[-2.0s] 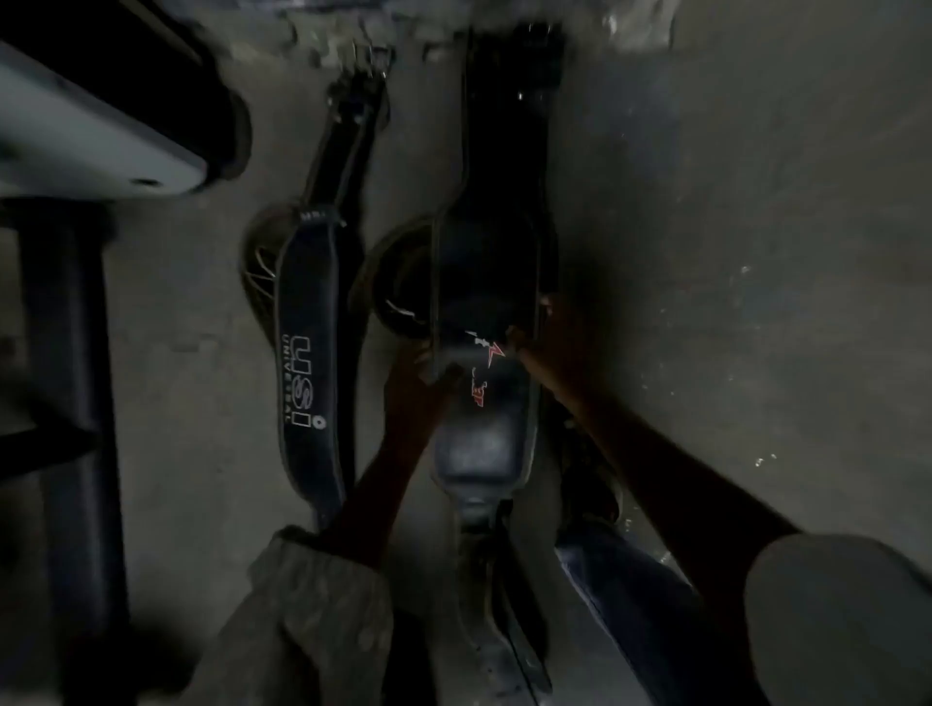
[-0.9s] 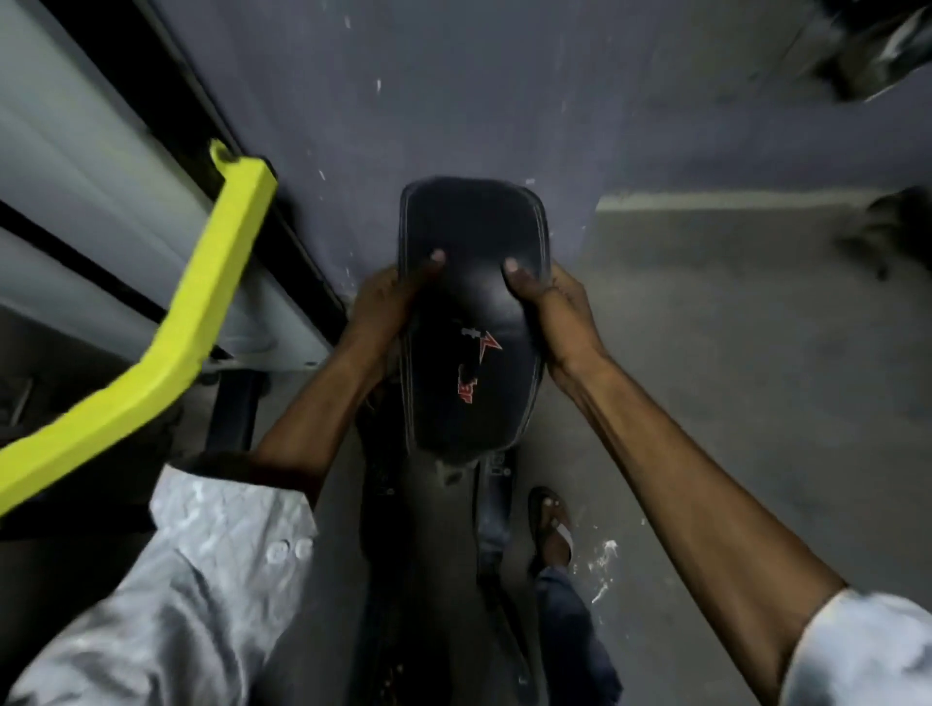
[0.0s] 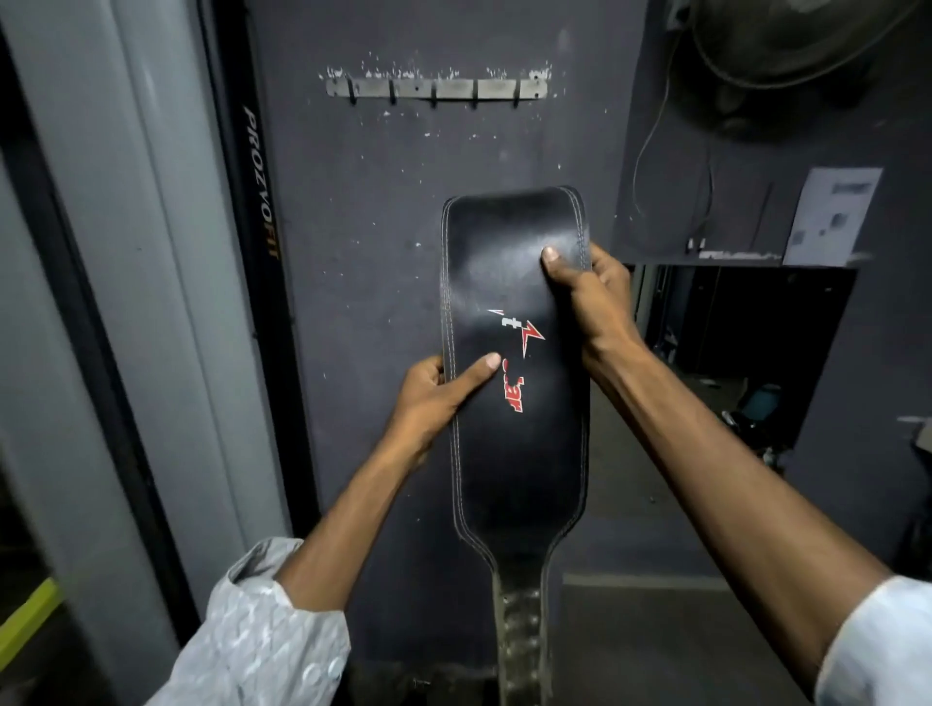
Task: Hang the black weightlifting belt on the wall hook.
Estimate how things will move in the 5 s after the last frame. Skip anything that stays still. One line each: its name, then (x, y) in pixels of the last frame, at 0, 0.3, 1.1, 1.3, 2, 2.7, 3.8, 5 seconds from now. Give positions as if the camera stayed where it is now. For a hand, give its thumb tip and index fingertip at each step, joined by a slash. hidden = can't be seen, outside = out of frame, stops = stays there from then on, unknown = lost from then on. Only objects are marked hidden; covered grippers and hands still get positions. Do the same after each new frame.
wide black weightlifting belt with red logo: (517, 328) (519, 239) (483, 225) (483, 232) (465, 379) (498, 496) (508, 494) (509, 297)
left hand: (495, 364)/(491, 369) (502, 517)/(487, 522) (455, 94)/(443, 123) (466, 94)/(448, 109) (420, 168)/(438, 196) (507, 148)/(506, 190) (488, 161)/(492, 201) (510, 98)/(503, 83)
right hand: (543, 260)/(537, 258) (556, 134)/(553, 129) (498, 222)/(510, 190) (488, 426)/(504, 363) (501, 170)/(498, 158) (549, 193)/(532, 179) (523, 195)/(520, 179) (524, 98)/(528, 97)

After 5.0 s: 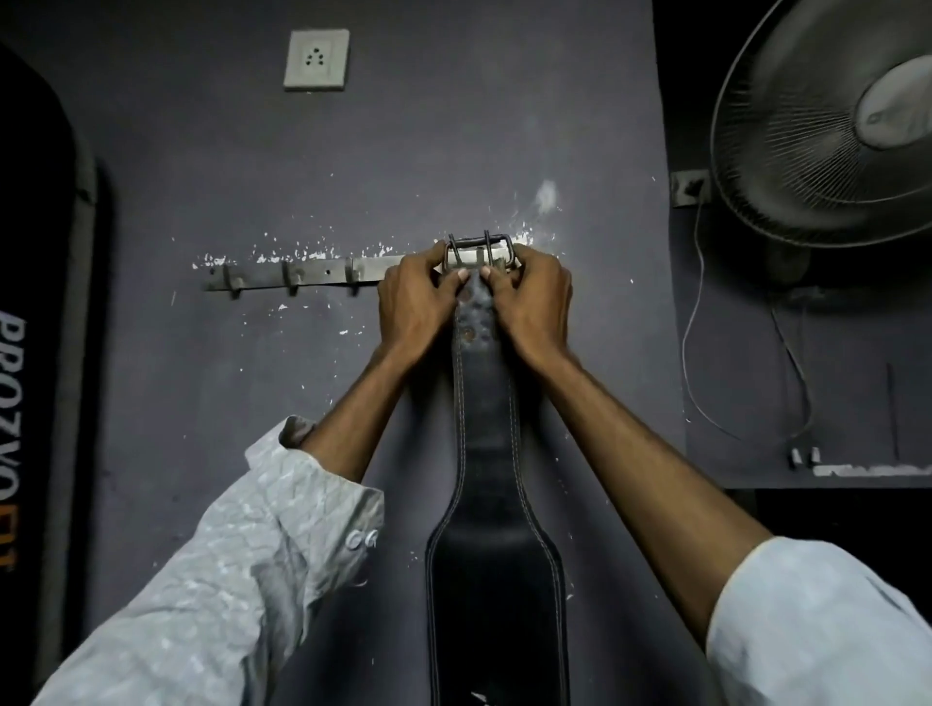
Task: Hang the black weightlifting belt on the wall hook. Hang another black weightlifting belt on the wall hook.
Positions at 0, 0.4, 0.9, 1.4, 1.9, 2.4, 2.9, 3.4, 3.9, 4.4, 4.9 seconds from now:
left hand: (463, 267)/(453, 249) (468, 296)/(449, 255) (416, 459)/(404, 415) outside unknown
right hand: (487, 266)/(495, 264) (493, 291)/(517, 259) (454, 438)/(471, 407) outside outside unknown

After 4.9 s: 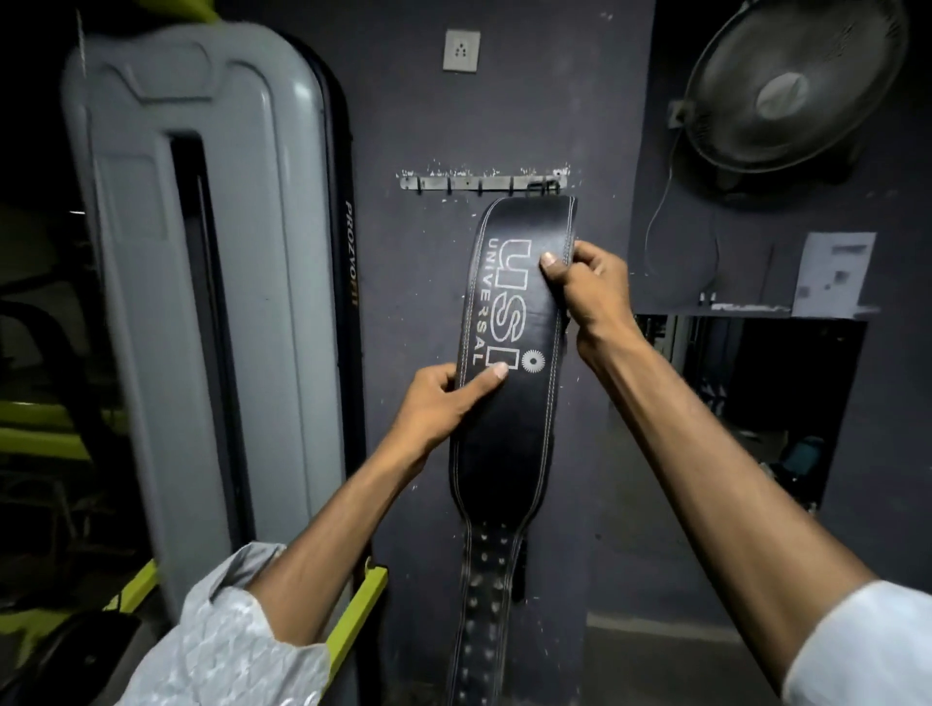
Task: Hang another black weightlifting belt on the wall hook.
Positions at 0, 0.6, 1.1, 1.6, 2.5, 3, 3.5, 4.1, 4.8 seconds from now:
black USI weightlifting belt: (513, 291) (492, 160) (473, 180) (458, 219) (449, 357) (439, 454) (500, 514) (436, 586) (466, 558)
left hand: (501, 373)/(496, 388) (456, 555)/(430, 573) (431, 127)/(434, 173) (450, 152)/(437, 163) (436, 182)/(447, 210) (438, 215)/(445, 231) (473, 237)/(471, 226) (456, 194)/(461, 189) (506, 310)/(507, 276)
right hand: (544, 264)/(539, 258) (531, 119)/(521, 119) (496, 124)/(493, 143) (443, 390)/(450, 352) (449, 242)/(465, 213) (463, 210)/(472, 234) (486, 158)/(477, 206) (468, 261)/(478, 261) (542, 217)/(536, 255)

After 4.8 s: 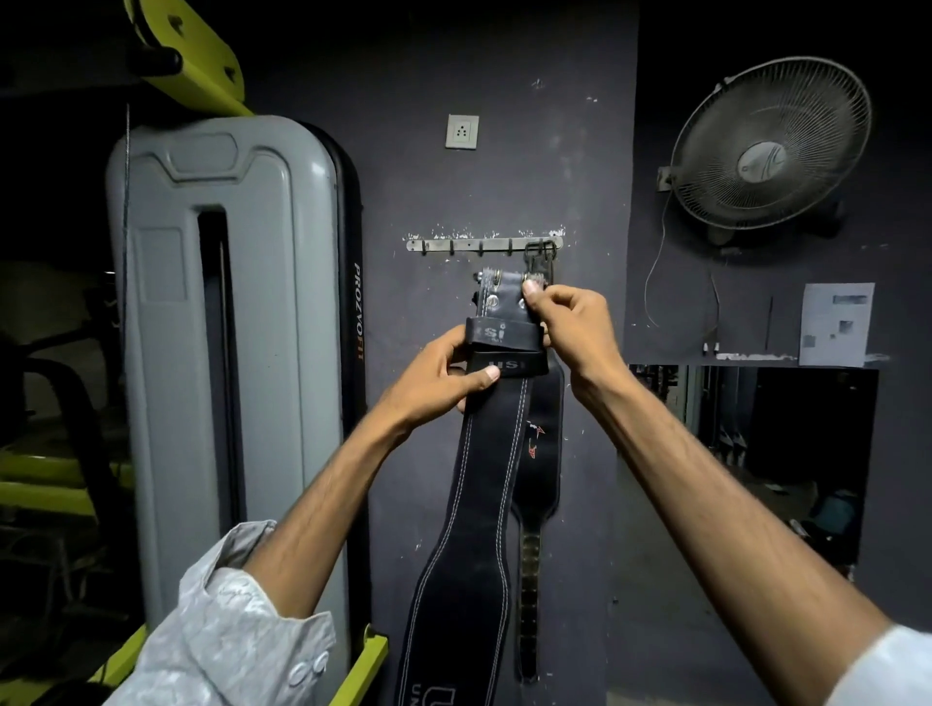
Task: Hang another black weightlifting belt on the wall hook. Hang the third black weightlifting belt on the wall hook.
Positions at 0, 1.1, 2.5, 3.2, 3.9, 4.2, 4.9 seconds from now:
black USI weightlifting belt: (459, 626) (502, 497) (506, 422) (498, 438) stops
left hand: (493, 369)/(494, 336) (491, 298)/(488, 294) (506, 259)/(495, 243) (488, 333)/(481, 317) (477, 617)/(473, 599) outside outside
right hand: (525, 282)/(520, 316) (512, 301)/(515, 299) (526, 256)/(529, 251) (509, 330)/(511, 323) (527, 574)/(527, 571) outside outside

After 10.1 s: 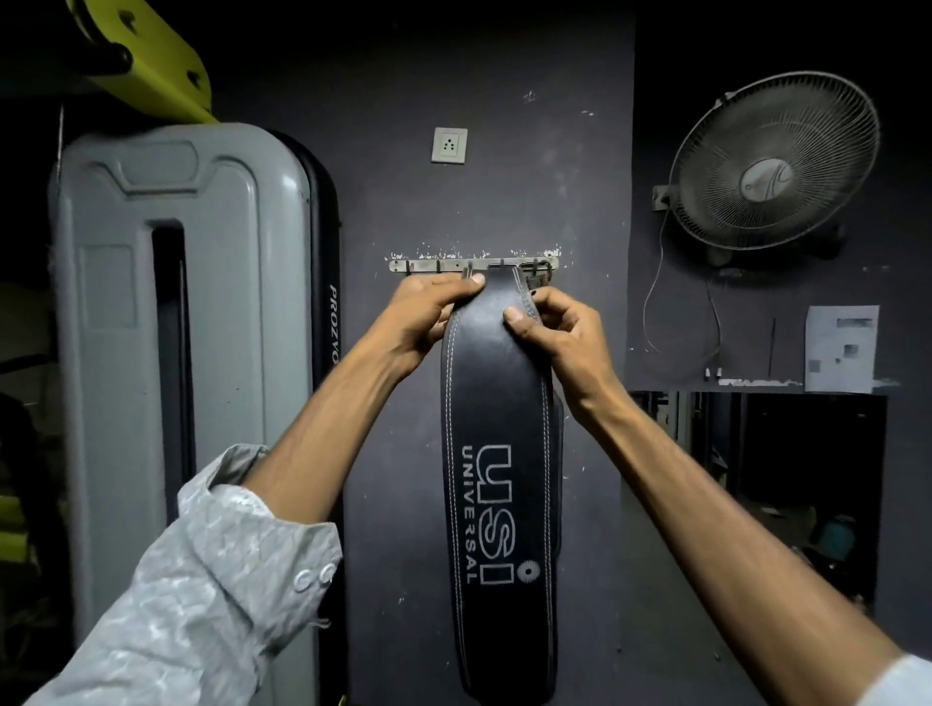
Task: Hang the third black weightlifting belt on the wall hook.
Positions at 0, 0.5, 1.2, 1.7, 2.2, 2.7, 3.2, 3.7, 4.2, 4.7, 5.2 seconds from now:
black USI weightlifting belt: (499, 498) (498, 589) (492, 597) (488, 569) (520, 512) (486, 464) (464, 432) (467, 460) (467, 476) (467, 476) hidden
left hand: (490, 283)/(486, 289) (495, 306)/(487, 320) (512, 336)/(514, 324) (518, 364)/(506, 344) (480, 308)/(482, 321) (471, 293)/(465, 293) (461, 274)/(455, 265) (463, 300)/(455, 282) (453, 368)/(450, 359) (438, 591)/(436, 582) outside
right hand: (506, 311)/(509, 314) (508, 321)/(517, 317) (547, 277)/(523, 324) (535, 298)/(529, 322) (502, 309)/(499, 313) (485, 294)/(496, 289) (474, 276)/(488, 269) (476, 295)/(484, 290) (475, 355)/(480, 350) (473, 549)/(474, 547) outside

